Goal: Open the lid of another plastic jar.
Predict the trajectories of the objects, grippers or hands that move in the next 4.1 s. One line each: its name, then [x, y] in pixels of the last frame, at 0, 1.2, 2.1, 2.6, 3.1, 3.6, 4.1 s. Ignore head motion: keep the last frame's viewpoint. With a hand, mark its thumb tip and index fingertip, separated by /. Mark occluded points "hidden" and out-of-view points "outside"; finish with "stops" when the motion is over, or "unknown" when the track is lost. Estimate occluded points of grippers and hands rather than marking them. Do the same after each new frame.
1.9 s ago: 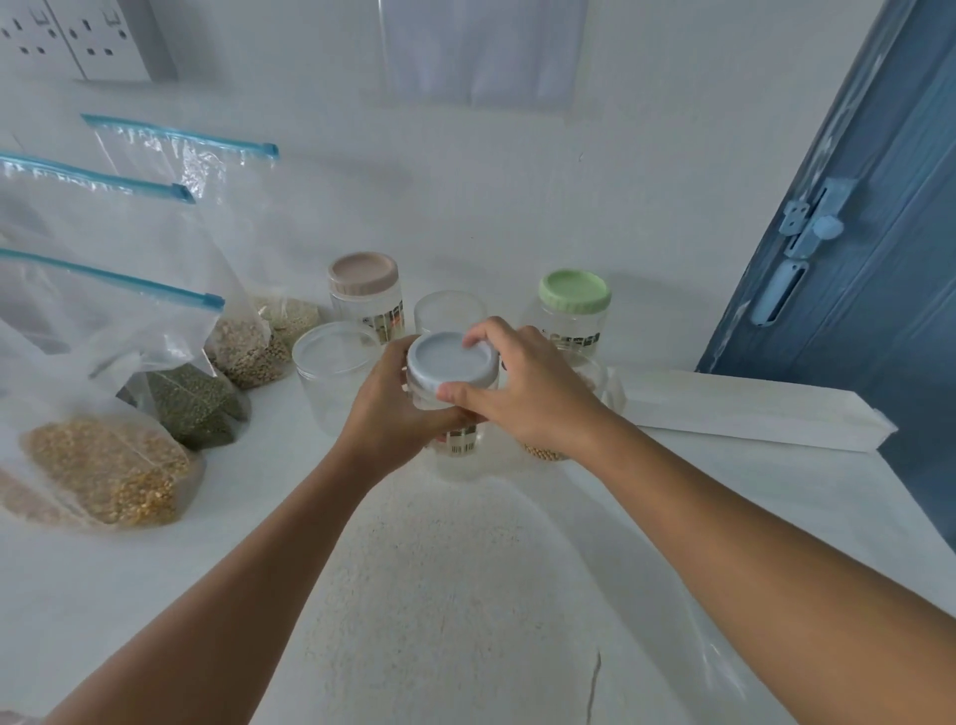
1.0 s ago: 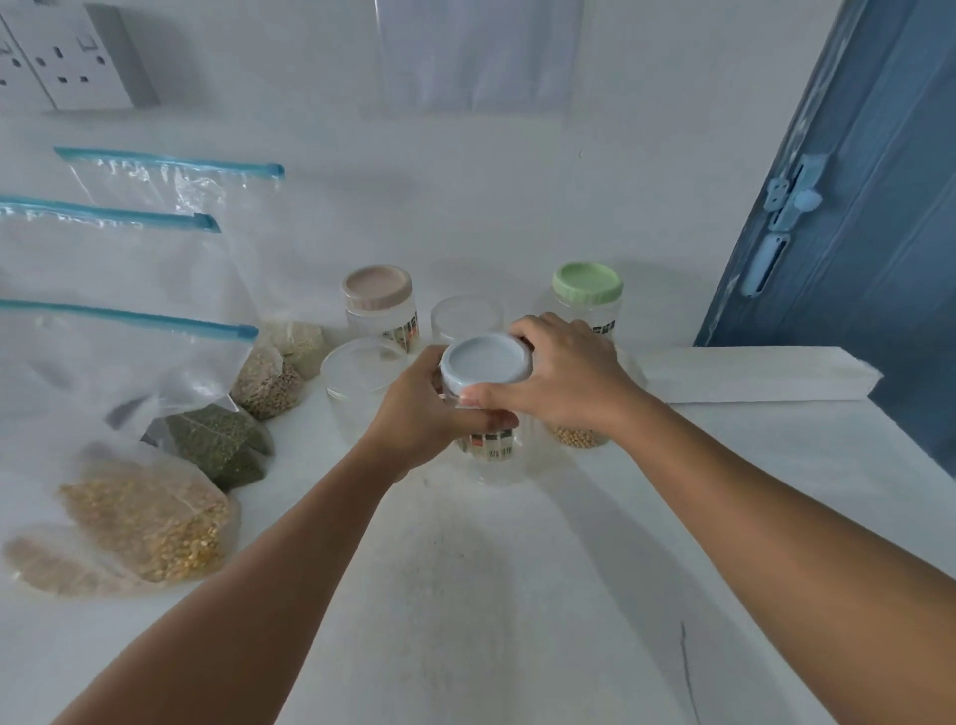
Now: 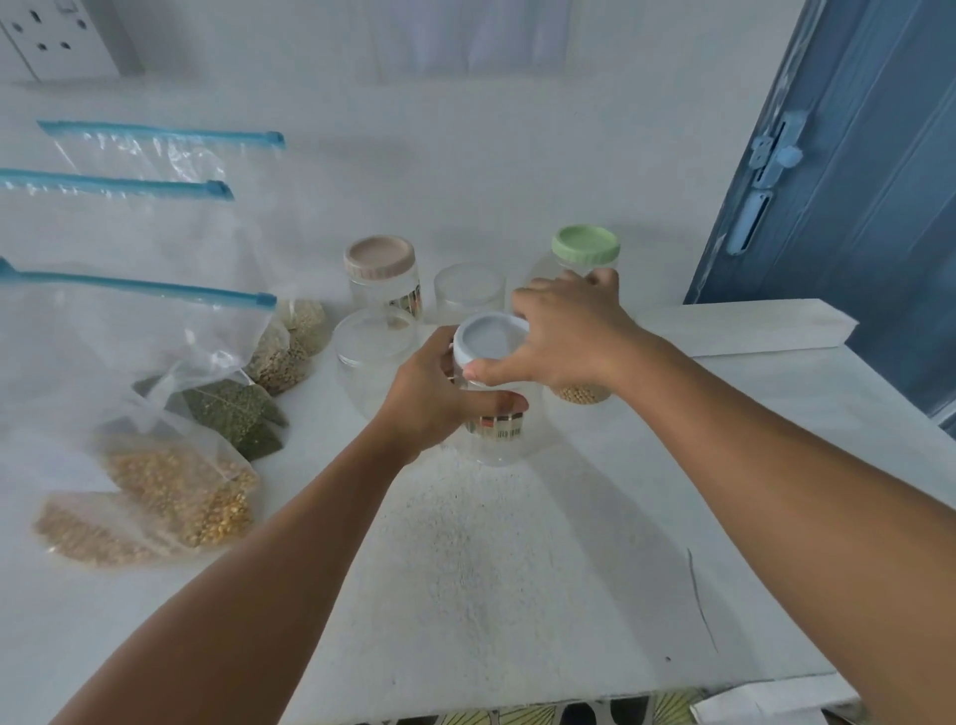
pale blue-grey jar lid: [491, 341] [505, 343] [503, 336] [534, 296] [618, 426] [599, 447] [599, 447]
clear plastic jar with colourful label: [496, 411] [509, 405] [510, 405] [509, 399] [511, 392] [515, 396] [520, 402]
left hand: [521, 405]/[488, 338] [535, 399]/[493, 331] [531, 401]/[493, 333] [522, 403]/[493, 336] [523, 403]/[495, 336] [534, 413]/[502, 343] [526, 438]/[498, 350]
right hand: [466, 366]/[535, 339] [508, 382]/[487, 301] [470, 368]/[515, 312] [533, 352]/[527, 251] [599, 448]/[634, 403] [554, 419]/[570, 345] [540, 420]/[542, 340]

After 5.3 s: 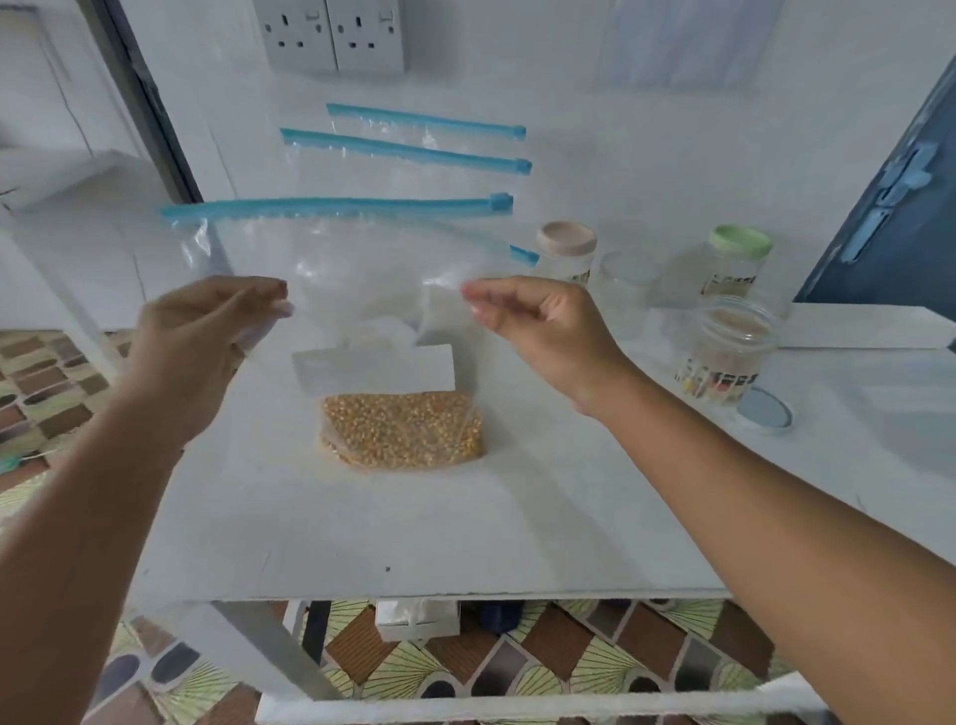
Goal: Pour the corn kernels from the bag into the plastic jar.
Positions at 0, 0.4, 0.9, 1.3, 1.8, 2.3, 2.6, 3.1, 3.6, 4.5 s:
zip bag of corn kernels: [381, 344] [391, 328] [614, 317] [689, 316] [674, 320] [686, 322] [680, 322] [689, 327] [681, 330] [696, 334]
left hand: [274, 289]/[278, 290] [304, 271]/[302, 259] [554, 233]/[532, 231] [616, 229]/[603, 225] [739, 169]/[731, 150] [806, 180]/[798, 184] [716, 186]/[707, 186] [575, 188]/[580, 180] [566, 187]/[569, 177] [629, 217]/[640, 239]
right hand: [480, 311]/[469, 289] [506, 290]/[499, 270] [706, 270]/[701, 252] [800, 238]/[819, 224] [795, 213]/[796, 203] [795, 212]/[797, 200] [804, 215]/[804, 206] [811, 230]/[807, 221] [789, 187]/[799, 141] [689, 233]/[712, 233]

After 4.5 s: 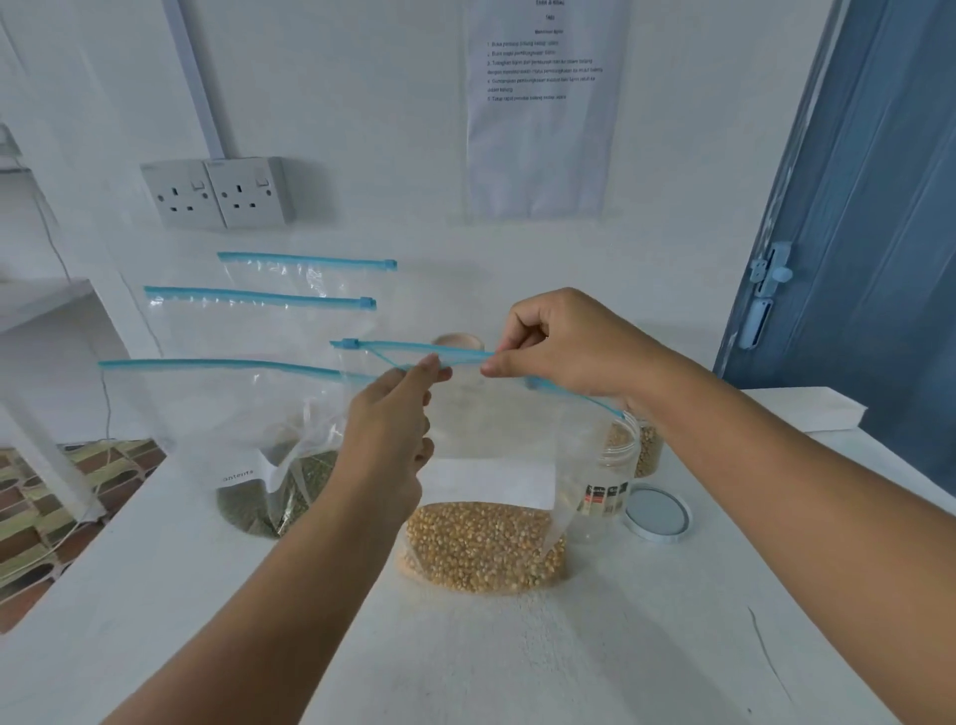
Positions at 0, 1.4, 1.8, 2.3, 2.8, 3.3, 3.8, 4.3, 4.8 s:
zip bag of corn kernels: [485, 471] [502, 477] [500, 482] [529, 488] [518, 482] [513, 498] [519, 513] stops
left hand: [431, 356]/[448, 374] [488, 399]/[526, 401] [443, 475]/[461, 467] [446, 502]/[462, 484] [407, 486]/[417, 470] [400, 451]/[409, 429] [374, 431]/[386, 416] [411, 427]/[399, 401] [403, 441]/[395, 434]
right hand: [479, 370]/[505, 367] [461, 337]/[454, 355] [512, 349]/[473, 370] [557, 358]/[546, 367] [568, 345]/[544, 339] [610, 394]/[592, 377] [615, 409]/[607, 395] [631, 409]/[622, 395] [626, 413]/[614, 395]

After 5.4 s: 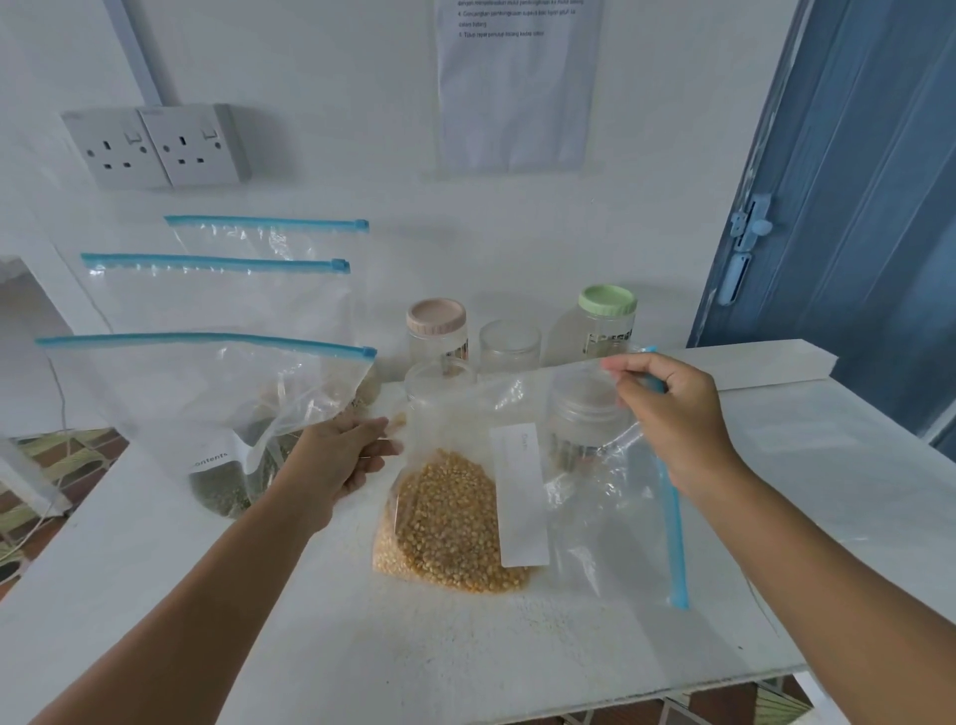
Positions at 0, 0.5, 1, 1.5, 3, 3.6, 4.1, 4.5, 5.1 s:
left hand: [386, 422]/[391, 429] [370, 399]/[374, 400] [376, 388]/[370, 376] [370, 388]/[367, 373] [364, 393]/[367, 381] [387, 454]/[405, 438] [384, 435]/[394, 419] [387, 455]/[404, 437] [388, 445]/[402, 426]
right hand: [619, 373]/[608, 359] [630, 371]/[614, 353] [630, 373]/[616, 355] [624, 370]/[610, 352] [632, 371]/[617, 352] [635, 377]/[619, 360] [620, 382]/[615, 363] [637, 407]/[616, 391] [640, 461]/[625, 450]

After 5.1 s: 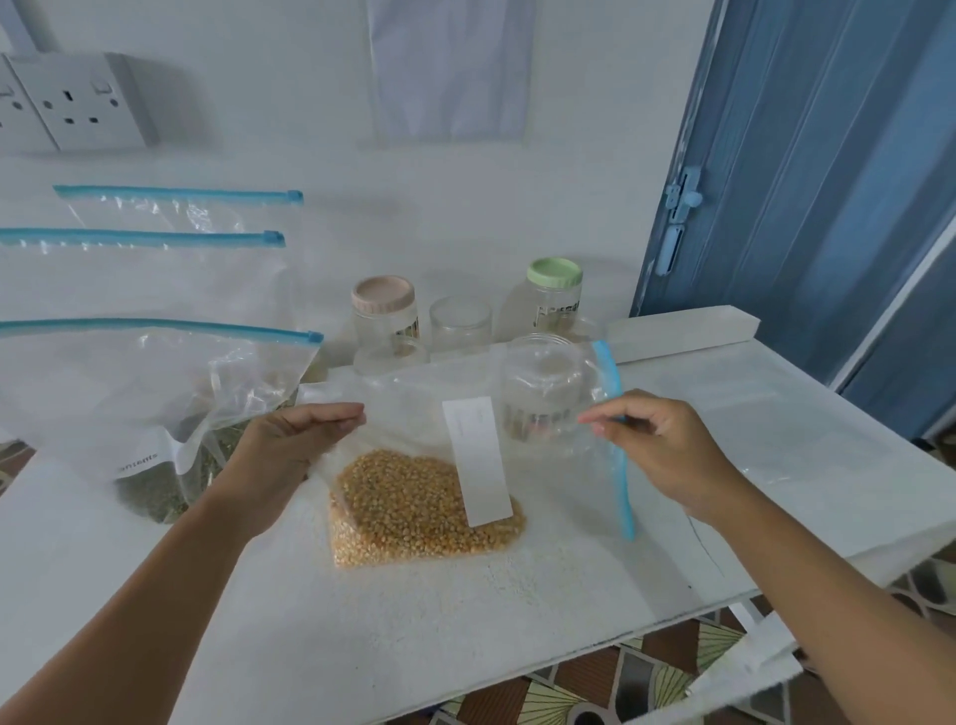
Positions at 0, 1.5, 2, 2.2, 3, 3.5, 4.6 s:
zip bag of corn kernels: [475, 453] [469, 459] [469, 458] [470, 456] [412, 338] [376, 245] [404, 213]
left hand: [341, 428]/[354, 408] [349, 472]/[364, 449] [355, 455]/[358, 407] [348, 441]/[354, 408] [242, 297]/[242, 273] [202, 170]/[205, 151] [259, 107]/[262, 86]
right hand: [594, 424]/[580, 413] [570, 392]/[553, 375] [578, 386]/[562, 369] [579, 385]/[562, 369] [563, 240]/[547, 217] [529, 154]/[517, 125] [542, 154]/[538, 125]

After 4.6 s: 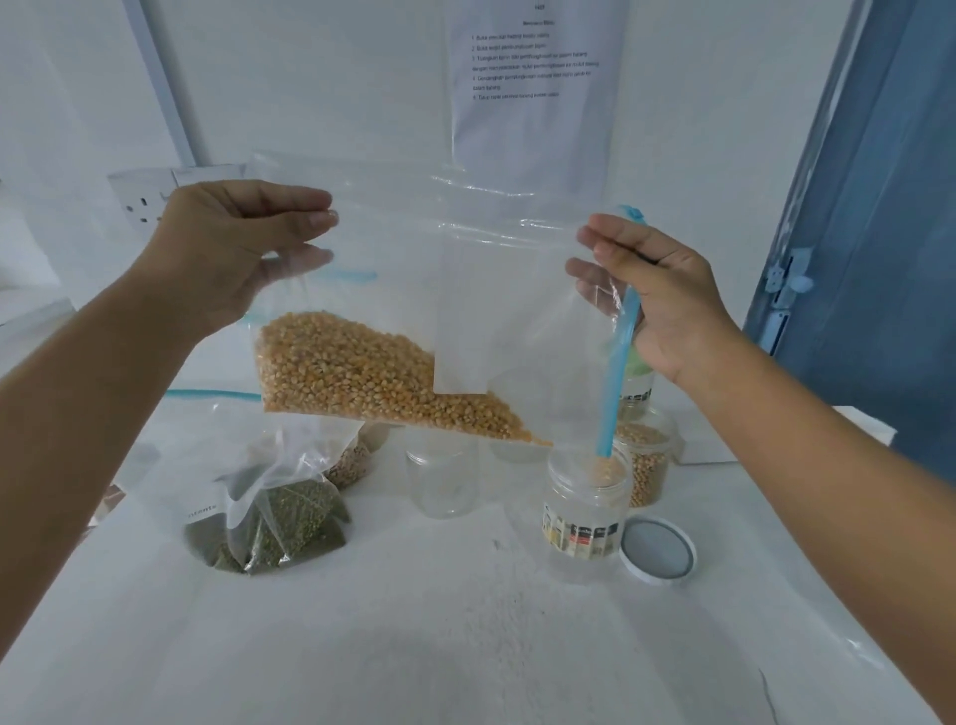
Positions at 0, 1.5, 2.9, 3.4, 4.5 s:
left hand: [321, 225]/[324, 208] [339, 197]/[342, 178] [354, 180]/[356, 156] [366, 170]/[368, 150] [366, 174]/[369, 151]
right hand: [596, 256]/[592, 229] [595, 269]/[596, 244] [612, 276]/[612, 249] stops

